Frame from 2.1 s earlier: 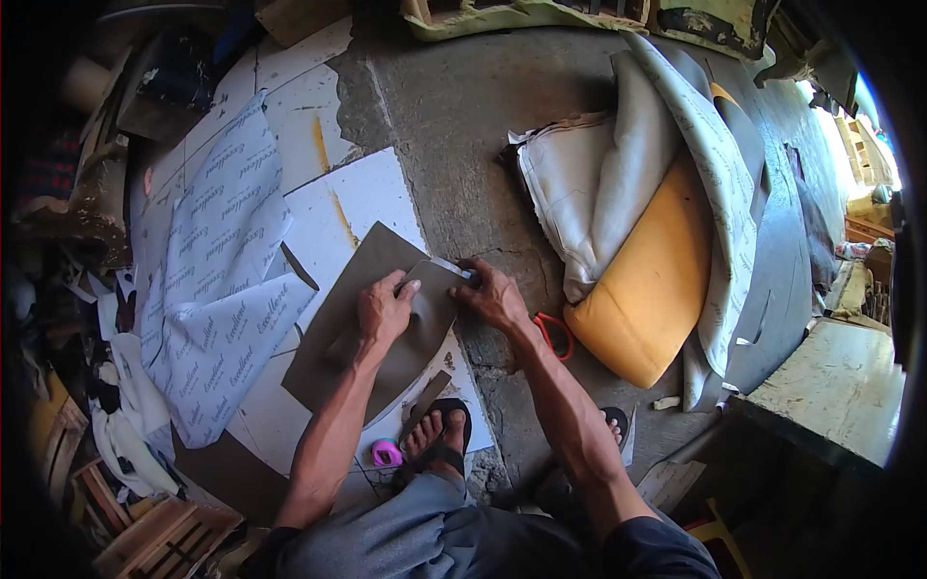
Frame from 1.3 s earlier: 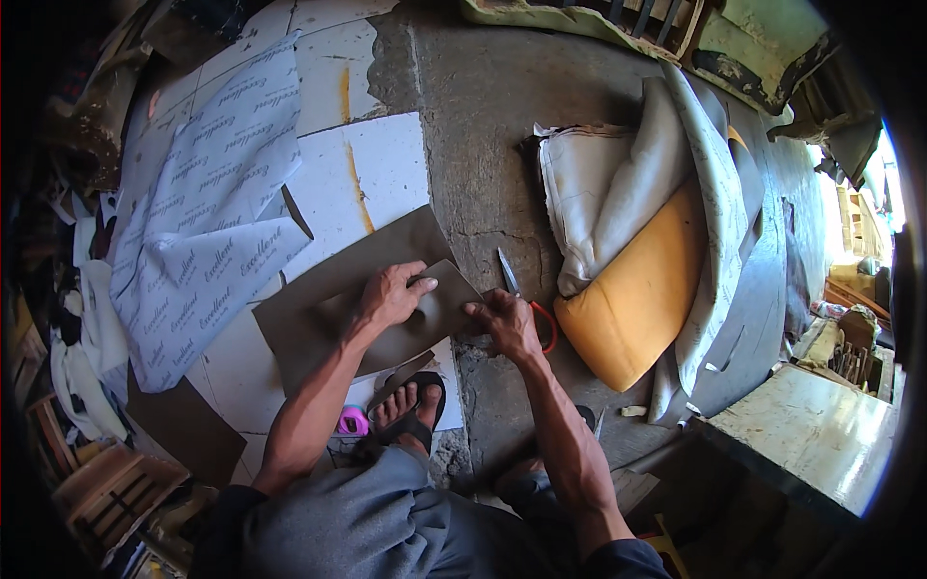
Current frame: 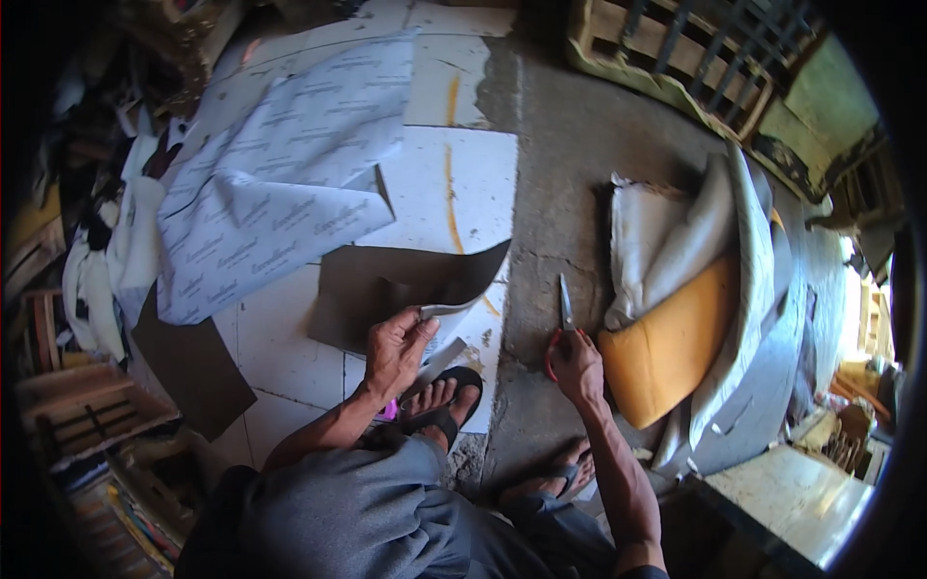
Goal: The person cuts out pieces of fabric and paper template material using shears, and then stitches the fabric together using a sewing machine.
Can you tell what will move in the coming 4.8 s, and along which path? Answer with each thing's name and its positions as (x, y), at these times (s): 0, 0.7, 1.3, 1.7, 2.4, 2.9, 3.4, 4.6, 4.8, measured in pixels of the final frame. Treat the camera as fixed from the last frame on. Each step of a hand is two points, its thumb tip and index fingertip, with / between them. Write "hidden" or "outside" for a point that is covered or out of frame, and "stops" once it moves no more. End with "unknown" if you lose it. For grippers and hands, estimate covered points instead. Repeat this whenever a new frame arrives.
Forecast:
orange-handled shears: (566, 327) (565, 330) (566, 326) (541, 411) (548, 426) (546, 422) (542, 423) (678, 285) (810, 284)
narrow brown fabric panel with printed backing: (413, 307) (388, 295) (397, 310) (421, 328) (435, 345) (434, 344) (432, 349) (485, 276) (502, 270)
wide brown fabric piece with printed backing: (391, 282) (364, 274) (381, 286) (402, 297) (413, 309) (413, 308) (410, 309) (585, 257) (686, 252)
left hand: (431, 317)/(434, 309) (363, 302)/(372, 293) (388, 331)/(392, 328) (419, 346)/(424, 342) (457, 373)/(465, 370) (460, 379)/(473, 373) (457, 392)/(472, 382) (441, 228)/(440, 230) (418, 223)/(416, 230)
right hand: (555, 339)/(560, 332) (435, 305)/(438, 289) (562, 348)/(577, 332) (533, 430)/(550, 421) (541, 437)/(567, 444) (539, 431)/(570, 447) (537, 432)/(571, 448) (650, 291)/(669, 274) (792, 283)/(810, 293)

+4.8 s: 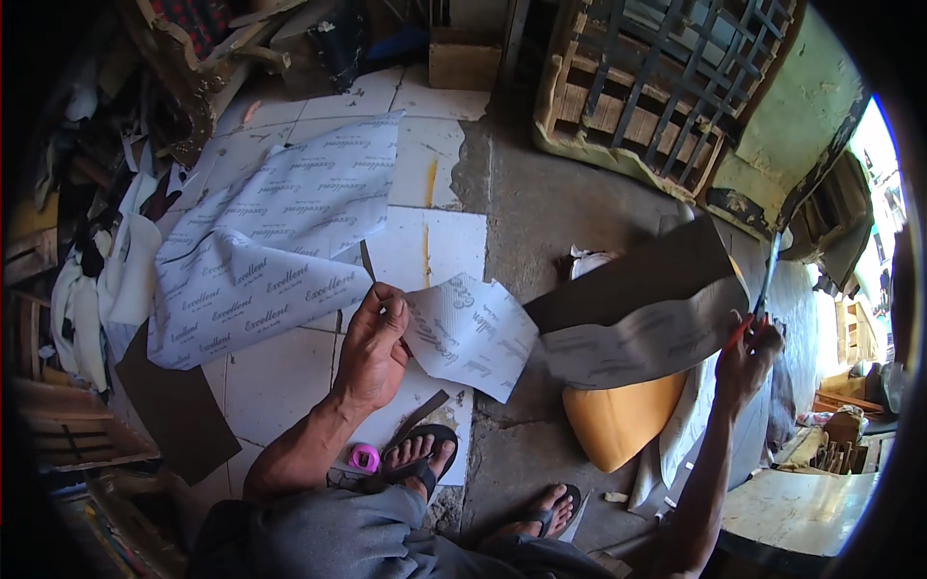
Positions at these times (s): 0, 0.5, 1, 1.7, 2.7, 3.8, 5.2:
orange-handled shears: (758, 311) (533, 369) (476, 396) (481, 486) (462, 464) (457, 463) (454, 471)
narrow brown fabric panel with printed backing: (466, 333) (365, 321) (408, 334) (406, 343) (405, 345) (409, 348) (423, 370)
left hand: (399, 295)/(397, 301) (331, 401)/(333, 397) (434, 423)/(450, 431) (425, 437)/(429, 443) (422, 441)/(426, 445) (415, 422)/(420, 430) (416, 428)/(422, 432)
right hand: (737, 315)/(757, 320) (514, 385)/(544, 376) (465, 403)/(482, 400) (472, 488)/(486, 498) (455, 462)/(469, 482) (449, 465)/(465, 479) (442, 471)/(456, 489)

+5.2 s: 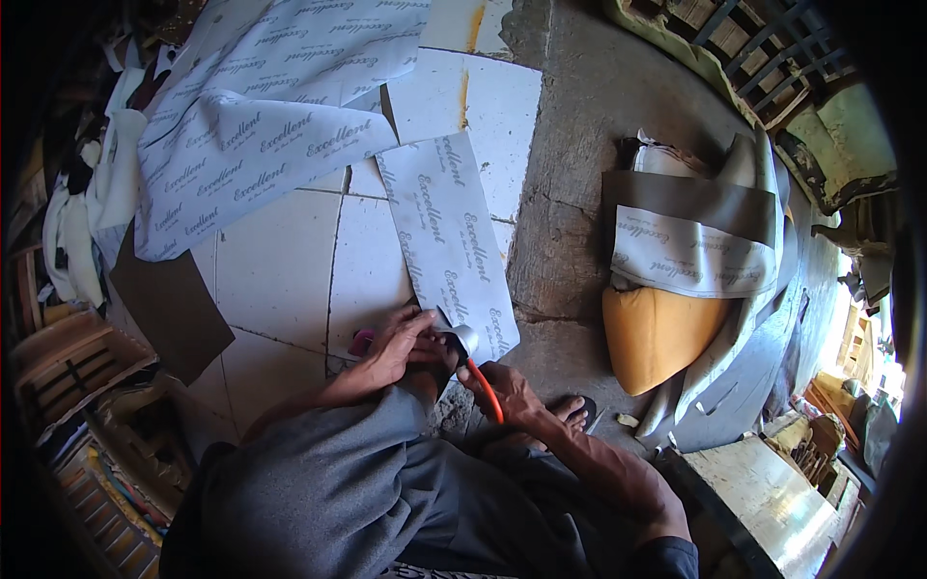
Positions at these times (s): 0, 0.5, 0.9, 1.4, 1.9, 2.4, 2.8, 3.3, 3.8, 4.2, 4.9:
orange-handled shears: (472, 368) (469, 366) (471, 364) (466, 357) (458, 347) (450, 330) (436, 314) (420, 292) (417, 281) (405, 266) (396, 246)
narrow brown fabric panel with printed backing: (450, 243) (450, 253) (448, 255) (446, 258) (446, 258) (442, 255) (443, 255) (441, 252) (441, 248) (436, 239) (438, 264)
thin fabric strip: (461, 339) (456, 338) (461, 342) (453, 340) (444, 330) (434, 315) (424, 300) (415, 293) (412, 293) (406, 294) (389, 286)
left hand: (435, 312)/(440, 316) (433, 312)/(436, 315) (432, 313)/(435, 316) (432, 312)/(435, 312) (422, 304)/(425, 305) (415, 304)/(419, 303) (413, 311)/(419, 305) (414, 309)/(419, 312) (417, 307)/(418, 312) (414, 312)/(419, 315) (404, 326)/(409, 325)
right hand: (459, 369)/(470, 387) (457, 367)/(467, 386) (457, 366)/(466, 385) (451, 359)/(465, 381) (445, 347)/(457, 365) (436, 334)/(449, 349) (427, 320)/(441, 335) (413, 303)/(427, 318) (406, 286)/(419, 299) (396, 270)/(415, 287) (387, 249)/(407, 266)

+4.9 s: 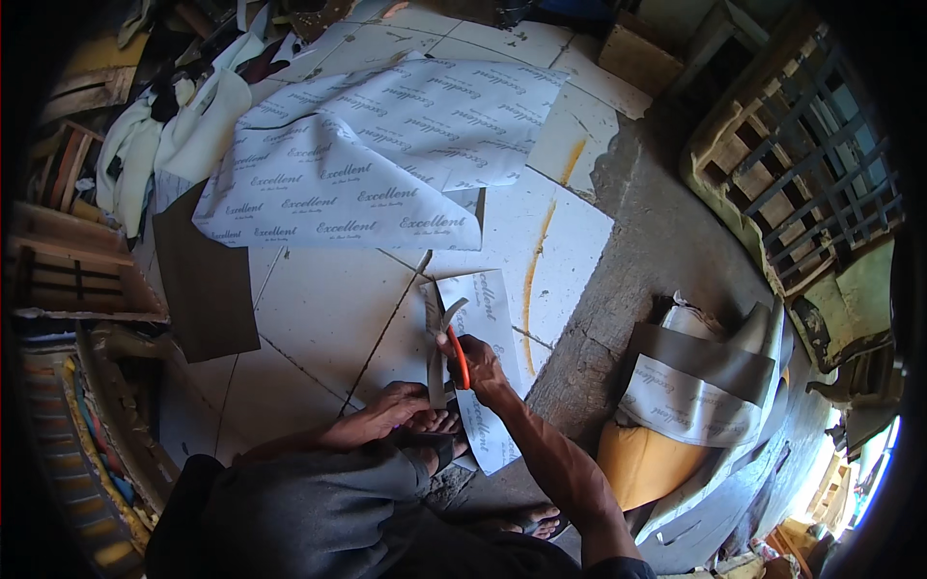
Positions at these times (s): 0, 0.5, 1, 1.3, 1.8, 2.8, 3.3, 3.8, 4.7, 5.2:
orange-handled shears: (450, 336) (559, 494) outside stops
narrow brown fabric panel with printed backing: (481, 333) (481, 333) (481, 333) (481, 333) (481, 333) (477, 362) (587, 449) (586, 486) (570, 518) (573, 524)
wide brown fabric piece with printed backing: (695, 386) (695, 386) (693, 373) (709, 379) (556, 406) (480, 199) (479, 211) stops
thin fabric strip: (436, 369) (336, 360) (360, 366) stops
left hand: (432, 404)/(434, 404) (381, 333)/(386, 303) (639, 363)/(639, 330) (678, 363)/(680, 343) (487, 481)/(515, 470) (459, 369)/(492, 322) (560, 454)/(576, 441) (563, 465)/(548, 463) (534, 448)/(533, 445) (530, 451)/(530, 443)
right hand: (440, 334)/(447, 353) (545, 507)/(567, 493) (604, 501)/(607, 499) (609, 494)/(614, 489) (589, 456)/(622, 444) (492, 441)/(493, 437) (597, 480)/(616, 443) (593, 490)/(585, 487) (578, 506)/(575, 499) (648, 530)/(647, 539)

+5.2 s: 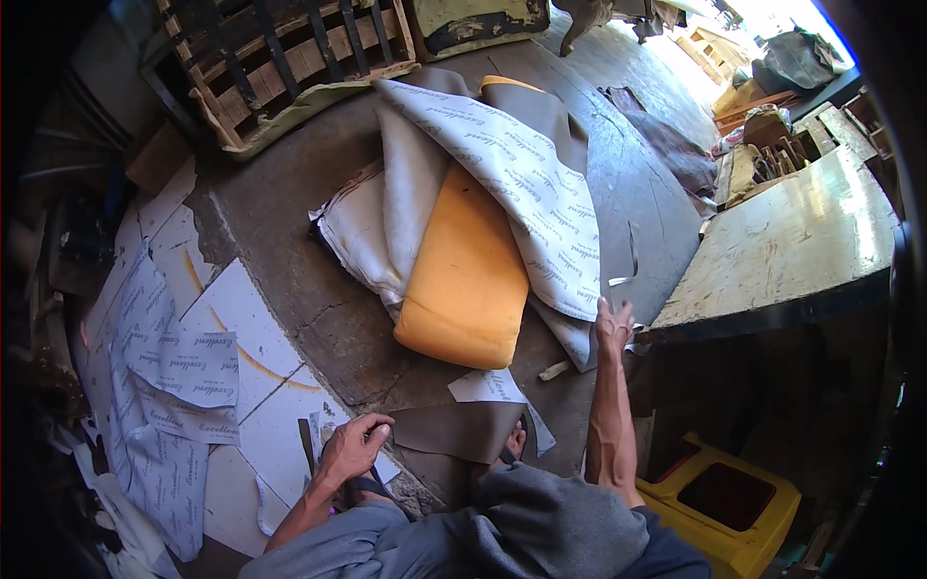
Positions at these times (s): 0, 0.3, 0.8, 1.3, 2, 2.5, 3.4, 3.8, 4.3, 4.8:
orange-handled shears: (606, 413) (606, 413) (606, 413) (606, 413) (606, 413) (616, 407) (497, 435) (457, 426) (417, 413) (403, 417)
large brown fabric sheet with printed backing: (536, 195) (521, 197) (414, 272) (335, 331) (274, 326) (267, 324) (283, 364) (285, 356) (279, 354) (269, 355)
left hand: (381, 426)/(383, 419) (384, 429)/(386, 415) (324, 433)/(312, 411) (216, 402)/(206, 381) (356, 335)/(359, 317) (354, 368)/(362, 360) (408, 393)/(406, 379) (396, 354)/(396, 340) (365, 335)/(368, 319) (353, 343)/(352, 327)
right hand: (597, 296)/(614, 297) (576, 296)/(578, 291) (434, 477)/(413, 462) (420, 328)/(446, 281) (467, 398)/(464, 386) (608, 398)/(615, 395) (488, 449)/(491, 438) (458, 422)/(454, 434) (425, 402)/(412, 417) (413, 400)/(396, 422)

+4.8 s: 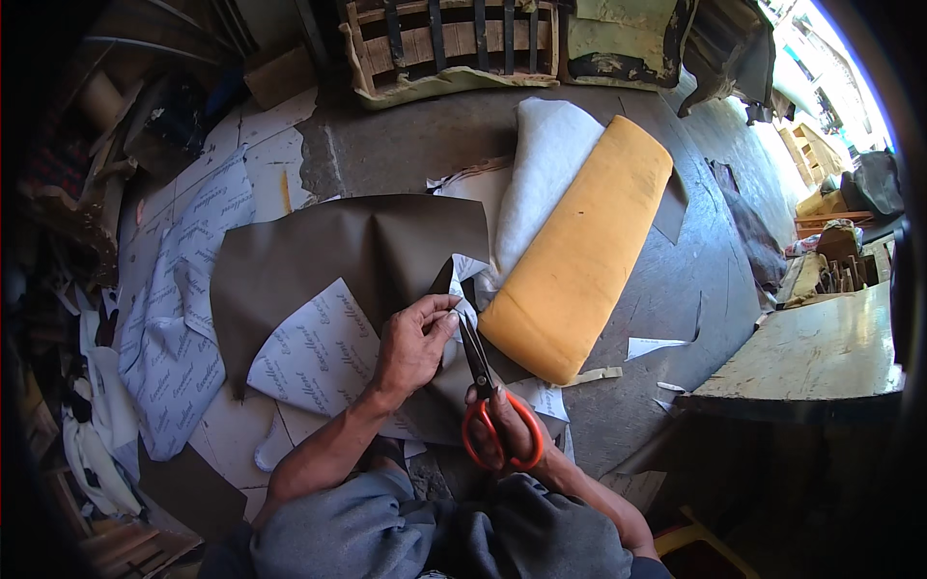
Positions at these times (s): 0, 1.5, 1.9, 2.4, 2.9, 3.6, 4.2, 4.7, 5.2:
right hand: (498, 384)/(468, 400) (490, 386)/(458, 398) (494, 384)/(456, 397) (488, 387)/(457, 397) (494, 374)/(464, 379) (490, 387)/(458, 397) stops

